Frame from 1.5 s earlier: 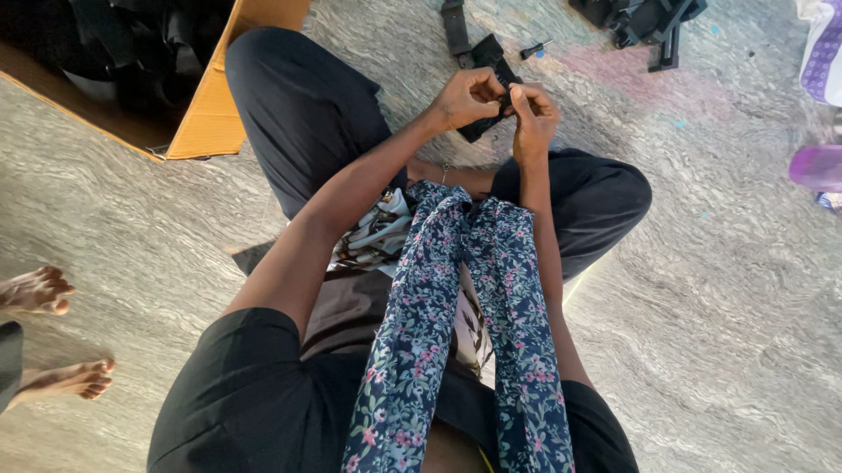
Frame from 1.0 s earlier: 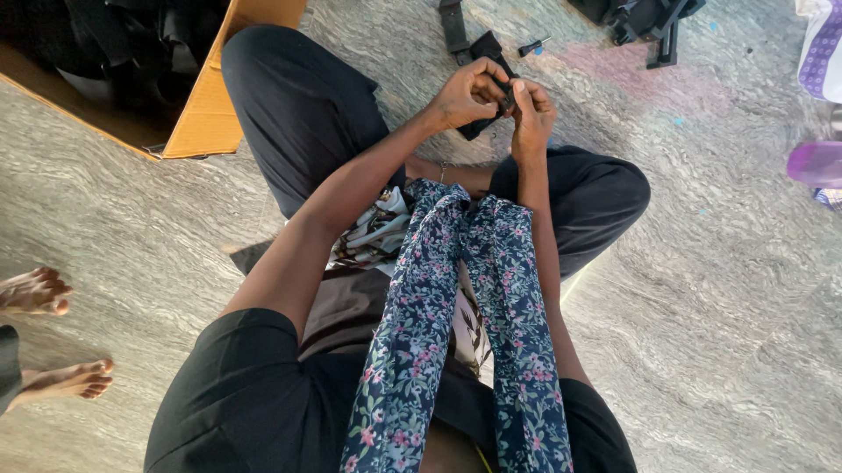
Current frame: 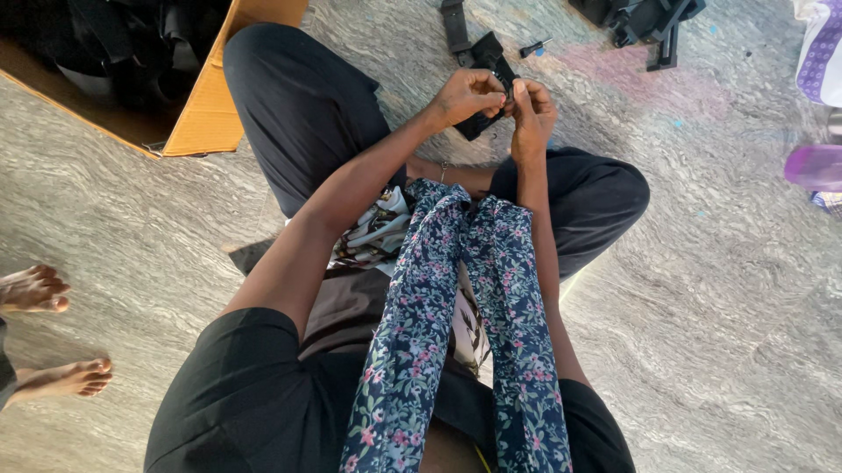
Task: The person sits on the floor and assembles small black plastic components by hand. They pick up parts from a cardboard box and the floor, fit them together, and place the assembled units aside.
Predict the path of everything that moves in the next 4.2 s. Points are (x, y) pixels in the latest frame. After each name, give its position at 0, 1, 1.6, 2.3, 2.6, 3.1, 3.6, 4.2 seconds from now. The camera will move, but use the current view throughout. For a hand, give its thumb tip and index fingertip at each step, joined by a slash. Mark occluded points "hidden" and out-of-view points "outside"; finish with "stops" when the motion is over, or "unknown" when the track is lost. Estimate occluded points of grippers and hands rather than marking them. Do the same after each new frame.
black strap with mounting plate: (492, 74) (492, 74) (492, 74) (492, 74) (492, 74) (492, 74) (492, 74) (480, 87)
small black mount adapter: (509, 97) (506, 92) (506, 90) (506, 91) (507, 90) (507, 89) (534, 77) (520, 78)
left hand: (503, 96)/(501, 97) (496, 87)/(497, 90) (495, 87)/(503, 85) (499, 89)/(503, 81) (497, 85)/(507, 78) (497, 83)/(497, 90) (452, 46)/(450, 43) (480, 86)/(481, 70)
right hand: (520, 86)/(516, 84) (521, 81)/(517, 78) (521, 83)/(515, 76) (516, 87)/(515, 81) (520, 85)/(517, 81) (522, 86)/(517, 81) (537, 85)/(543, 72) (528, 86)/(528, 76)

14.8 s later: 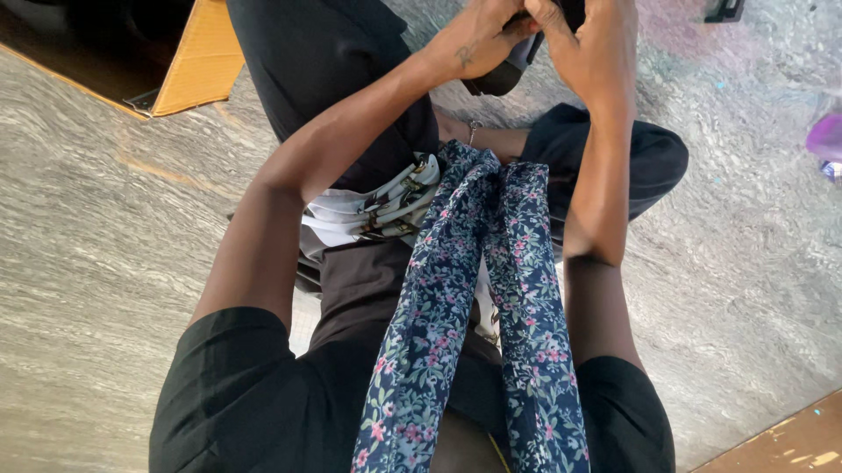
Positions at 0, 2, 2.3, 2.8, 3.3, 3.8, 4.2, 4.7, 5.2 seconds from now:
black strap with mounting plate: (507, 63) (494, 33) (494, 18) (495, 29) (501, 48) (513, 53) (517, 46) (521, 57) (516, 58)
black thumb screw: hidden hidden hidden (642, 23) (608, 27) (571, 31) (580, 32) (578, 38) (576, 43)
black phone clamp: (566, 11) hidden (535, 9) (530, 24) (543, 29) (568, 18) hidden hidden hidden
left hand: (535, 24)/(534, 17) outside outside outside/(501, 3) (504, 10)/(519, 10) (527, 12)/(520, 22) (531, 11)/(532, 18) (535, 19)/(534, 30) (534, 22)/(539, 26)

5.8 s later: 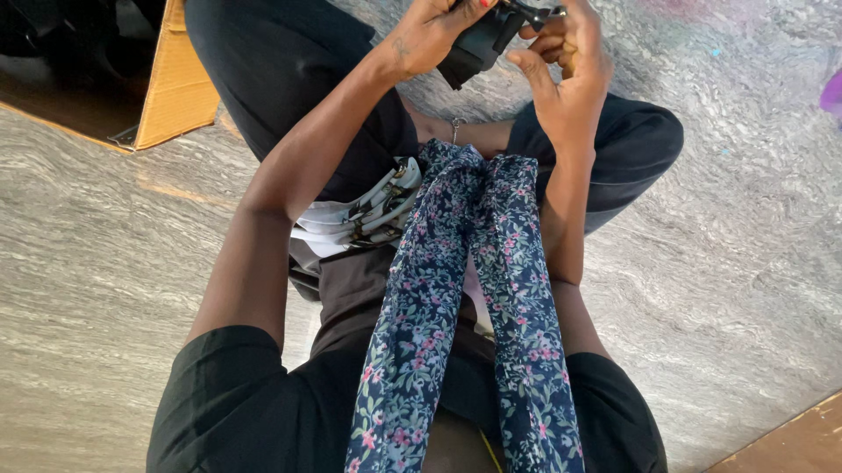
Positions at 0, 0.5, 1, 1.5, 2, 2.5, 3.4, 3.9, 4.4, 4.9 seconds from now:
black strap with mounting plate: (476, 46) (477, 43) (463, 51) (464, 62) (463, 62) (464, 59) (466, 49) (459, 45) (467, 51) (468, 54)
black thumb screw: (533, 14) (533, 17) (521, 29) (530, 32) (518, 35) (520, 36) (529, 22) (515, 26) (523, 29) (520, 31)
left hand: (484, 6)/(486, 18) (495, 3)/outside (499, 6)/outside (501, 16)/outside (502, 10)/outside (504, 16)/outside (505, 0)/outside (504, 2)/outside outside (508, 8)/(509, 3)
right hand: (523, 54)/(550, 12) (534, 28)/(547, 18) (522, 45)/(536, 29) (527, 41)/(531, 27) (515, 45)/(522, 29) (519, 40)/(528, 38) (528, 39)/(535, 18) (515, 43)/(528, 23) (523, 38)/(533, 14) (523, 39)/(531, 23)

